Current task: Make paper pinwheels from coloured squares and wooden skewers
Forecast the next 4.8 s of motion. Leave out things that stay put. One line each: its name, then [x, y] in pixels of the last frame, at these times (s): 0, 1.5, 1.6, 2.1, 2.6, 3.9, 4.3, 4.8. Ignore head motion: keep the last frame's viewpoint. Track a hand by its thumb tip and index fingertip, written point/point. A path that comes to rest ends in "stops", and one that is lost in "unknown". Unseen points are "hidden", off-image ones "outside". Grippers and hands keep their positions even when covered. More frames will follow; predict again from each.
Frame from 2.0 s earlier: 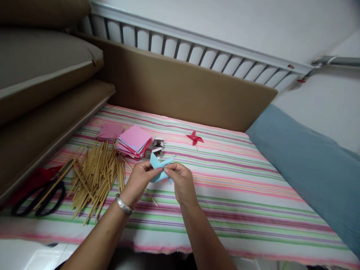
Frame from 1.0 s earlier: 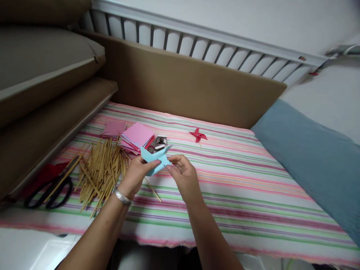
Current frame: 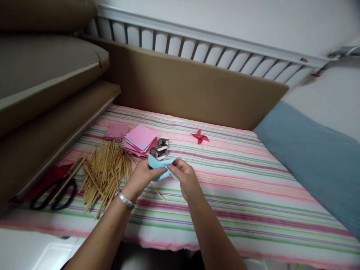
light blue paper pinwheel: [161, 167] [168, 175] [171, 175] [178, 171] [175, 170] [174, 168] stops
wooden skewer: [159, 193] [177, 161] [177, 164] [174, 164] [172, 163] [169, 162] stops
left hand: [168, 169]/[167, 165] [169, 174]/[169, 174] [170, 172]/[171, 173] [172, 167]/[173, 167] [167, 165]/[170, 166] [167, 165]/[167, 165] [167, 165]/[166, 167] [164, 164]/[164, 165]
right hand: [170, 164]/[169, 163] [180, 161]/[175, 170] [180, 163]/[174, 168] [181, 168]/[175, 168] [179, 168]/[174, 167] [179, 168]/[176, 168] stops

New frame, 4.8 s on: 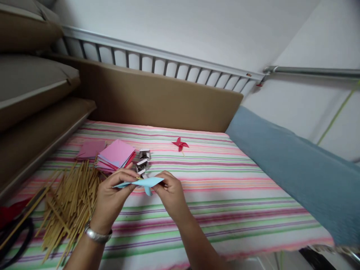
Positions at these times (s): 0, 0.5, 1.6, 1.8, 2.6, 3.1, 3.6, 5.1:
light blue paper pinwheel: [145, 183] [137, 174] [188, 142] stops
wooden skewer: [139, 177] [160, 182] [190, 152] stops
pink paper square with slits: [117, 152] [117, 152] [117, 152] [117, 152] [113, 153] [108, 150] [133, 170] [143, 179]
left hand: [137, 182]/[136, 183] [136, 175]/[129, 165] [140, 170]/[135, 162] [136, 169]/[131, 160] [52, 168]/[53, 163] [59, 169]/[64, 163] [131, 170]/[136, 170] [149, 175]/[147, 169]
right hand: [151, 183]/[150, 186] [160, 185]/[154, 183] [190, 152]/[193, 152] [189, 154]/[191, 154] [115, 164]/[119, 153] [119, 151]/[118, 153] [145, 184]/[138, 182] [152, 182]/[155, 179]

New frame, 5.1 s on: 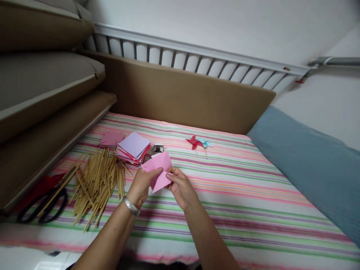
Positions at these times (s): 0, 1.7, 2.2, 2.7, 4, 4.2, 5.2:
light blue paper pinwheel: [205, 143] [205, 143] [205, 143] [207, 142] [207, 150] [181, 164] [163, 170]
wooden skewer: [206, 152] [206, 152] [205, 150] [215, 152] [218, 166] stops
pink paper square with slits: [158, 170] [162, 167] [166, 187] [164, 190] stops
left hand: [164, 167]/[162, 162] [163, 168]/[163, 163] [164, 183]/[160, 174] [166, 177]/[163, 169] [172, 173]/[168, 165] [171, 168]/[168, 160] [167, 173]/[167, 172]
right hand: [167, 175]/[169, 172] [167, 173]/[168, 172] [206, 153]/[208, 154] [214, 157]/[215, 162] [209, 153]/[205, 154] [186, 169]/[182, 169] [167, 172]/[165, 173]

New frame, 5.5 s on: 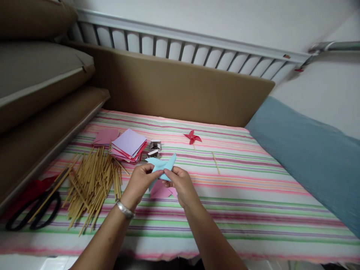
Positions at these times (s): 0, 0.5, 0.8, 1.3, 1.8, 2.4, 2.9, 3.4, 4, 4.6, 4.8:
light blue paper pinwheel: [161, 167] [169, 167] [161, 165] [145, 160] [142, 161] [149, 161] [156, 161] [170, 175] [161, 174] [156, 170] [164, 175]
wooden skewer: [216, 163] [216, 163] [215, 157] [203, 168] [160, 170] [162, 168] [172, 193] [184, 187] [180, 182] [183, 178] [181, 172]
right hand: [165, 169]/[163, 171] [168, 169]/[166, 171] [217, 166]/[210, 164] [202, 163]/[199, 161] [160, 170]/[156, 170] [161, 168]/[160, 168] [176, 156]/[164, 167] [171, 172]/[171, 174] [164, 174]/[163, 171] [186, 157]/[171, 155] [180, 161]/[171, 159]

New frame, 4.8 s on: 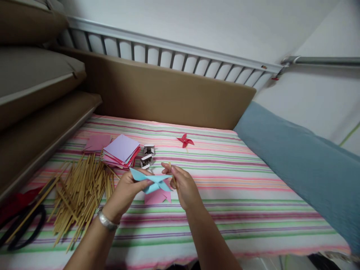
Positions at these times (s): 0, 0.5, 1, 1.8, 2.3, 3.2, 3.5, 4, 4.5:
light blue paper pinwheel: [154, 181] [165, 185] [163, 184] [164, 184] [164, 185] [163, 183] [162, 181] [161, 181] [149, 169]
wooden skewer: [173, 176] [161, 176] [160, 176] [159, 176] [158, 176] [155, 175] [156, 174] [161, 178] [166, 181]
left hand: [154, 180]/[153, 178] [158, 182]/[163, 180] [156, 180]/[159, 179] [157, 180]/[160, 180] [157, 179]/[159, 180] [156, 178]/[156, 180] [156, 178]/[156, 180] [156, 178]/[155, 181] [152, 167]/[146, 161]
right hand: [172, 165]/[163, 163] [162, 174]/[161, 174] [160, 177]/[159, 176] [160, 179]/[158, 176] [161, 178]/[157, 176] [165, 182]/[157, 176] [164, 180]/[158, 175] [163, 179]/[160, 180] [170, 184]/[167, 183]

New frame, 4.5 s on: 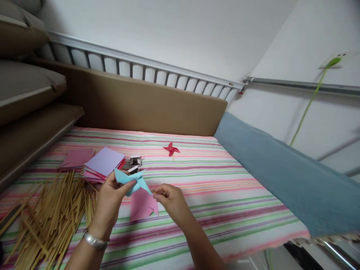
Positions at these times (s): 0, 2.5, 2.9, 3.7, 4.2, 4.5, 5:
light blue paper pinwheel: [134, 181] [182, 151] stops
wooden skewer: [151, 192] [184, 160] stops
pink paper square with slits: [144, 205] [144, 205] [142, 216] [117, 184] [115, 183] [119, 188] [121, 183]
left hand: [137, 180]/[131, 174] [128, 197]/[126, 190] [106, 246]/[104, 232] [117, 185]/[117, 179] [118, 183]/[119, 178] [125, 188]/[125, 182] [123, 186]/[123, 183]
right hand: [155, 195]/[152, 194] [152, 197]/[157, 185] [151, 208]/[153, 198] [137, 181]/[136, 177] [129, 191]/[129, 181] [128, 195]/[132, 180] [135, 190]/[138, 183]

